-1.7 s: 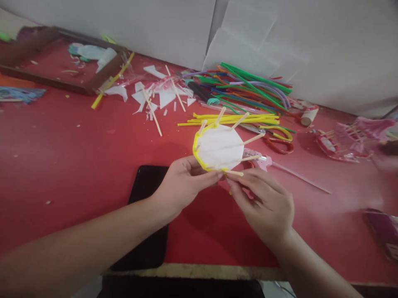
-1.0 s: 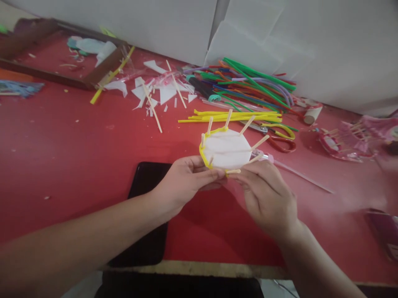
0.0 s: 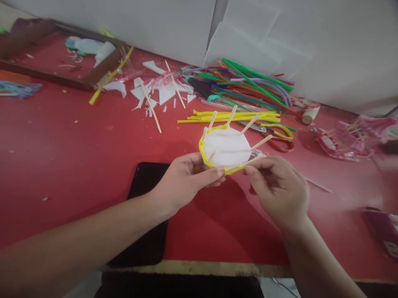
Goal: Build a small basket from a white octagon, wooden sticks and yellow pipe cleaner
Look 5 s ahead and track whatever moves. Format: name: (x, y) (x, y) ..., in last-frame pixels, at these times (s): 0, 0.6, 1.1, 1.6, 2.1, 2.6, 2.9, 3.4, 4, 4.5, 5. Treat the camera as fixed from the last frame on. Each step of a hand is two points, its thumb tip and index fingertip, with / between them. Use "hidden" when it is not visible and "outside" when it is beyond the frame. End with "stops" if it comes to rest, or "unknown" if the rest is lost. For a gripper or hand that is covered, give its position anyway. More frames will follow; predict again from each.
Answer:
white octagon basket with wooden sticks and yellow pipe cleaner: (225, 149) (229, 148) (232, 148) (234, 145) (232, 146) (235, 145) (235, 145) (237, 143) (233, 145) stops
left hand: (228, 172)/(225, 162) (226, 165)/(230, 158) (234, 176)/(228, 156) (213, 160)/(213, 161) (223, 160)/(216, 163) (225, 164)/(221, 160) (224, 164)/(220, 160) (221, 162)/(217, 158) (223, 168)/(213, 159) (204, 162)/(204, 165) (231, 175)/(222, 157)
right hand: (248, 167)/(248, 171) (246, 168)/(243, 169) (248, 170)/(245, 169) (253, 165)/(249, 164) (248, 170)/(244, 169) (246, 173)/(239, 169) (246, 173)/(239, 168) (246, 173)/(240, 170) (247, 168)/(244, 169) (249, 163)/(246, 163) (248, 167)/(244, 169)

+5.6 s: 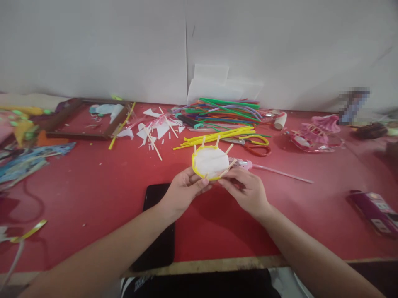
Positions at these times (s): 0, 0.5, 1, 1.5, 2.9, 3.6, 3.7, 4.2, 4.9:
white octagon basket with wooden sticks and yellow pipe cleaner: (211, 163) (209, 161) (207, 163) (211, 163) (211, 167) (212, 168) (211, 167) (211, 167) (214, 171)
left hand: (213, 178)/(210, 168) (211, 177)/(206, 166) (212, 180)/(210, 169) (213, 182)/(213, 171) (212, 179)/(211, 169) (213, 181)/(211, 174) stops
right hand: (222, 180)/(219, 178) (223, 179)/(220, 182) (224, 180)/(224, 183) (221, 182)/(213, 181) (221, 188)/(216, 187) (227, 192)/(213, 186) (226, 190)/(216, 185) (226, 196)/(225, 197) (219, 194)/(215, 195)

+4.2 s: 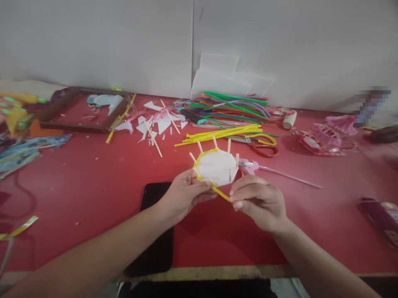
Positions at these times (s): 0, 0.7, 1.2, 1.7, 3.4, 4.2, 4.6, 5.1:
white octagon basket with wooden sticks and yellow pipe cleaner: (216, 168) (218, 172) (218, 171) (218, 169) (194, 150) (203, 157) stops
pink hot glue gun: (248, 166) (248, 166) (248, 166) (248, 166) (268, 188) (256, 186) stops
left hand: (217, 184)/(215, 177) (219, 186)/(217, 177) (218, 186)/(217, 179) (221, 188)/(218, 184) (203, 168)/(197, 163) (207, 173)/(202, 165) stops
right hand: (232, 201)/(231, 203) (223, 197)/(219, 199) (225, 196)/(221, 201) (231, 198)/(231, 206) (253, 186)/(251, 184) (253, 189)/(251, 191) (252, 190)/(251, 193) (253, 189)/(255, 195)

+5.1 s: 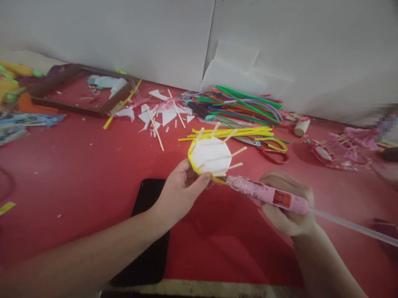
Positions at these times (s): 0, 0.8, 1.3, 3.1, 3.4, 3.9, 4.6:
white octagon basket with wooden sticks and yellow pipe cleaner: (210, 157) (210, 157) (209, 156) (202, 150) (201, 149) (211, 157) (214, 159)
pink hot glue gun: (269, 195) (269, 195) (272, 192) (284, 164) (255, 170) (254, 173) (254, 173)
left hand: (215, 173)/(208, 165) (214, 173)/(207, 164) (213, 172)/(207, 163) (205, 164)/(201, 161) (205, 162)/(201, 160) (213, 171)/(208, 165) (216, 175)/(212, 163)
right hand: (263, 198)/(266, 205) (263, 199)/(265, 204) (267, 197)/(270, 203) (267, 177)/(272, 189) (255, 179)/(266, 202) (248, 191)/(249, 189) (243, 186)/(244, 182)

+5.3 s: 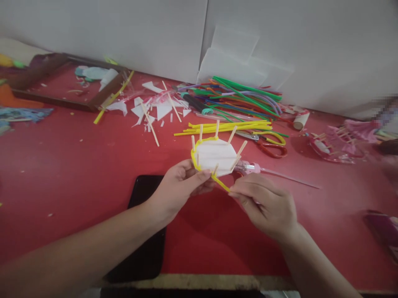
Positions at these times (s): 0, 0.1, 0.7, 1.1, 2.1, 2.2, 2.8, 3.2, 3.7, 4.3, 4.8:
left hand: (215, 171)/(210, 168) (216, 172)/(210, 171) (218, 174)/(212, 167) (218, 176)/(215, 169) (221, 179)/(211, 162) (220, 177)/(213, 164) (222, 182)/(217, 163) (223, 183)/(221, 170) (223, 182)/(220, 168) (224, 183)/(223, 170) (224, 187)/(224, 172)
right hand: (238, 190)/(230, 196) (240, 190)/(231, 197) (240, 178)/(237, 180) (238, 180)/(238, 182) (230, 181)/(236, 186) (230, 182)/(237, 186) (228, 183)/(232, 188) (225, 184)/(227, 189) (230, 179)/(232, 181) (235, 184)/(222, 175) (221, 188)/(214, 184)

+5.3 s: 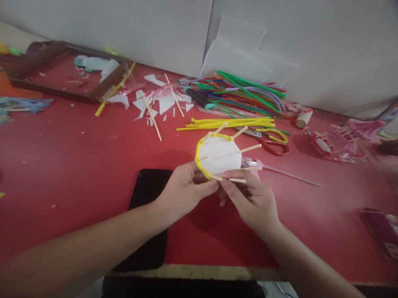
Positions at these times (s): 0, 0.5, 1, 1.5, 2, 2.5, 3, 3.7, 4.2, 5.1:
white octagon basket with wooden sticks and yellow pipe cleaner: (219, 156) (223, 158) (224, 153) (218, 150) (217, 152) (222, 154) (223, 154) (227, 157) stops
left hand: (225, 184)/(229, 178) (229, 190)/(225, 175) (228, 187)/(227, 168) (229, 180)/(227, 158) (227, 173)/(223, 162) (229, 175)/(225, 167) (229, 176)/(226, 168) (233, 179)/(227, 172) (234, 181)/(228, 170) (232, 178)/(227, 171)
right hand: (223, 182)/(220, 179) (230, 185)/(228, 180) (228, 180)/(230, 180) (226, 179)/(231, 176) (230, 175)/(227, 173) (236, 176)/(229, 177) (237, 173)/(231, 173) (237, 172)/(232, 177) (236, 171)/(230, 176) (236, 173)/(232, 182)

